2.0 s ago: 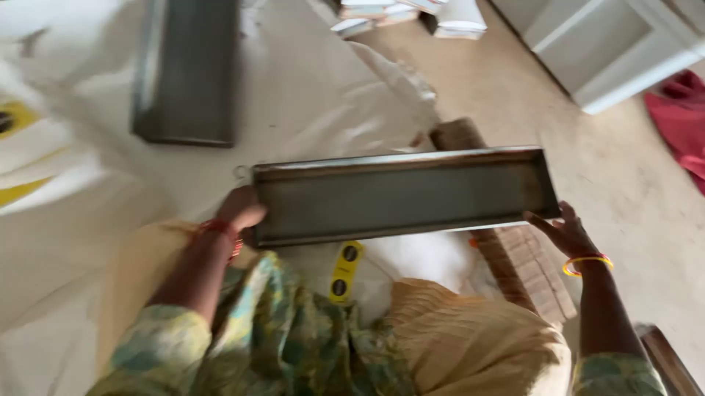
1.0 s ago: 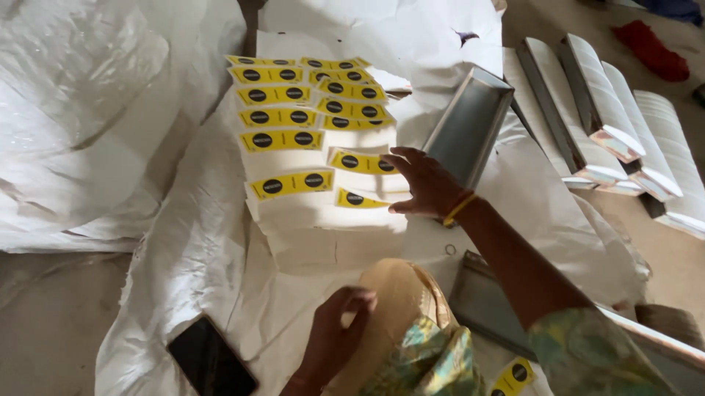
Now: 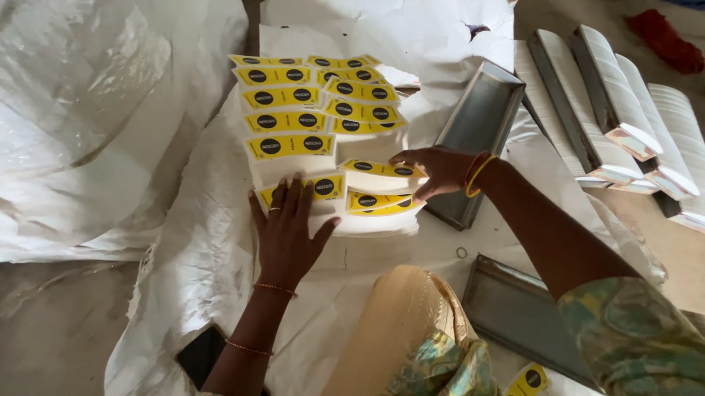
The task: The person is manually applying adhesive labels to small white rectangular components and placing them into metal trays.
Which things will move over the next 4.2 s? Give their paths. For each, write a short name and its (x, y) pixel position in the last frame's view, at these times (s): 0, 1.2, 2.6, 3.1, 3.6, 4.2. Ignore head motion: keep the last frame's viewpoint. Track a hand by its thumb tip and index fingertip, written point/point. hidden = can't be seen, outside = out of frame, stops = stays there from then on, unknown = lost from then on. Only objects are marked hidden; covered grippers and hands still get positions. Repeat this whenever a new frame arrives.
bundle of yellow labels: (381, 169) (383, 166) (362, 170) (431, 263) (420, 294) (426, 310)
left hand: (334, 217)/(307, 180) (336, 148)/(309, 123) (327, 151)/(309, 126) (410, 238)/(383, 213) (396, 308)/(411, 288) (398, 313)/(411, 293)
right hand: (418, 204)/(392, 161) (414, 208)/(379, 147) (382, 186)/(374, 166) (458, 300)/(460, 262) (438, 332)/(436, 292) (453, 341)/(442, 302)

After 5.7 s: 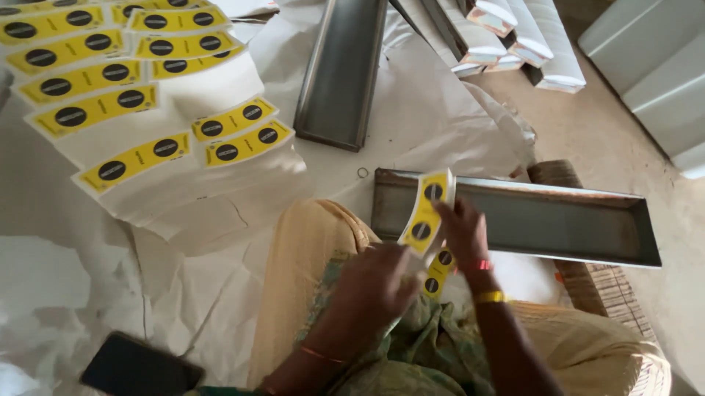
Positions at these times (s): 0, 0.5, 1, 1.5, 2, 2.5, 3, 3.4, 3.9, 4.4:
bundle of yellow labels: (427, 212) (386, 198) (381, 202) (381, 192) (350, 211) (325, 254) (390, 200) (389, 195) (387, 190) (383, 208)
left hand: (419, 275)/(411, 262) (361, 249)/(361, 244) (360, 246)/(359, 239) (360, 243)/(358, 237) (283, 210)/(275, 182) (260, 225)/(282, 201) (269, 235)/(284, 218) (316, 245)/(323, 243) (312, 238)/(318, 236) (301, 246)/(305, 244)
right hand: (437, 204)/(439, 211) (380, 188)/(389, 184) (380, 161)/(407, 136) (370, 195)/(404, 176) (370, 232)/(367, 205) (353, 270)/(351, 239) (394, 217)/(409, 210) (383, 209)/(399, 198) (378, 208)/(391, 194) (385, 202)/(400, 187)

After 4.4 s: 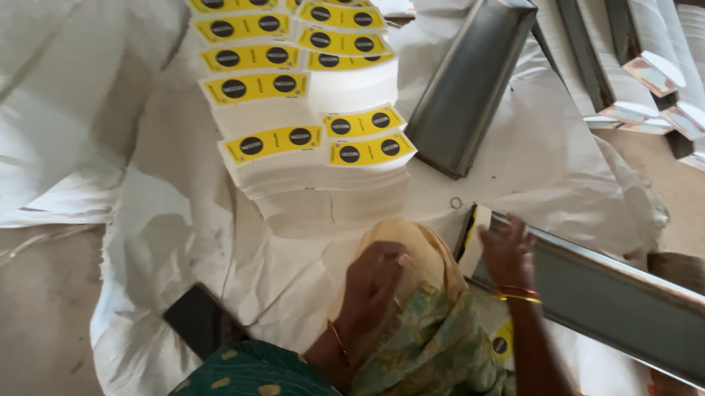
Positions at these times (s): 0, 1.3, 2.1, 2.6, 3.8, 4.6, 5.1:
bundle of yellow labels: (475, 239) (469, 226) stops
bundle of yellow labels: (274, 142) (274, 142) (279, 129) (281, 121) (256, 125) (360, 237) (402, 258)
left hand: (400, 260)/(403, 258) (227, 137)/(225, 136) (229, 137)/(224, 128) (277, 162)/(231, 111) (287, 53)/(276, 24) (347, 235)/(358, 222) (379, 268)/(393, 241)
right hand: (479, 233)/(500, 222) (482, 178)/(482, 163) (340, 128)/(332, 120) (324, 98)/(329, 97) (279, 138)/(270, 119) (369, 239)/(350, 219) (424, 270)/(413, 246)

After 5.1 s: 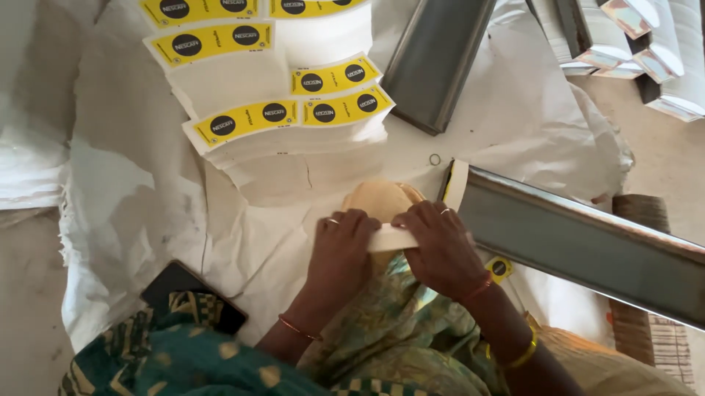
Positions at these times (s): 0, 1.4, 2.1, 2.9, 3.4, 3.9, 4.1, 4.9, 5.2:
bundle of yellow labels: (389, 238) (462, 196) (463, 209) stops
double-width stack of yellow labels: (339, 92) (339, 92) (339, 92) (339, 92) (339, 92) (334, 108) (333, 110) (349, 104) (351, 95)
left hand: (365, 249)/(378, 221) (402, 234)/(413, 219) (329, 152)/(324, 121) (265, 5)/outside stops
right hand: (411, 247)/(399, 223) (453, 204)/(465, 204) (383, 146)/(387, 100) (356, 129)/(336, 126) (346, 119)/(327, 94) (351, 106)/(316, 81) (353, 106)/(319, 84) (384, 76)/(382, 88) (364, 66)/(365, 78)

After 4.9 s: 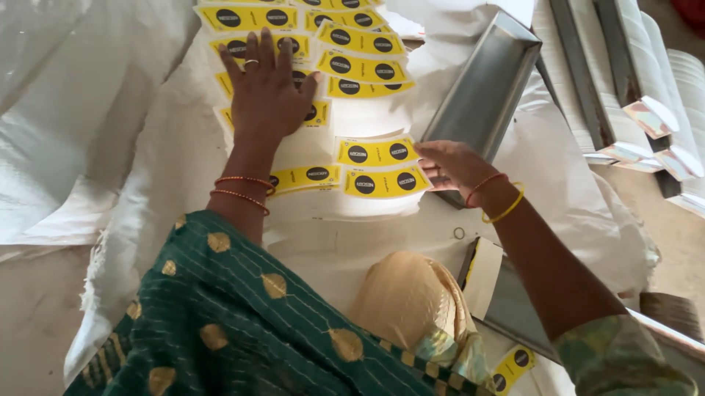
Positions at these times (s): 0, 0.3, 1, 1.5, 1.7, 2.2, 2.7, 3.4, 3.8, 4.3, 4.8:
double-width stack of yellow labels: (382, 167) (385, 159) (381, 163) (518, 253) (478, 266) (456, 287) (456, 343) (472, 330) (475, 387) (457, 394) outside
left hand: (317, 75)/(282, 38) (316, 76)/(284, 39) (325, 121)/(290, 83) (411, 202)/(351, 144) (457, 278)/(432, 251) (448, 311)/(429, 262) (436, 334)/(423, 296) (479, 346)/(467, 282) (470, 364)/(458, 333) (442, 342)/(444, 339) (441, 326)/(440, 334)
right hand: (420, 147)/(415, 154) (402, 136)/(400, 144) (390, 147)/(388, 148) (557, 259)/(547, 253) (500, 297)/(509, 272) (432, 312)/(438, 293) (468, 350)/(481, 302) (459, 338)/(480, 302) (495, 373)/(494, 328) (498, 356)/(474, 335) (458, 389)/(500, 359)

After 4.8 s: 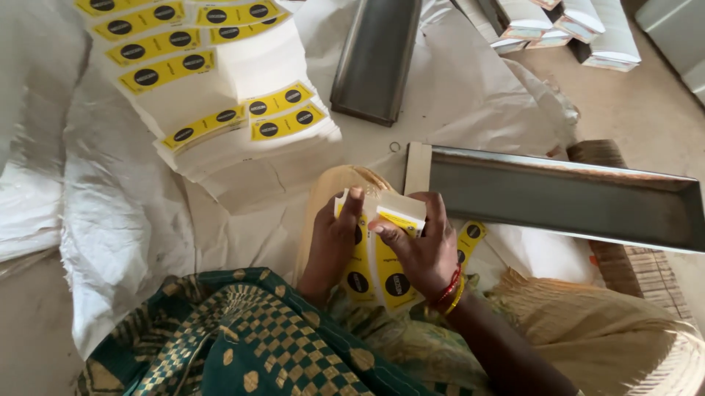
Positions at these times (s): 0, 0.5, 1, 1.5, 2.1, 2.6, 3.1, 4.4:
double-width stack of yellow labels: (378, 247) (370, 244) (360, 241) (358, 237) (361, 262) (373, 251) (393, 227) (377, 237)
left hand: (355, 188)/(366, 204) (338, 188)/(352, 205) (334, 221)/(305, 206) (333, 229)/(303, 211) (352, 242)/(350, 227) (352, 255)/(352, 219) (391, 242)/(377, 212) (350, 271)/(349, 222)
right hand: (374, 225)/(409, 200) (372, 212)/(387, 200) (379, 221)/(382, 217) (389, 238)/(399, 209) (370, 248)/(379, 233) (395, 257)/(401, 223) (394, 254)/(433, 207) (405, 261)/(404, 207)

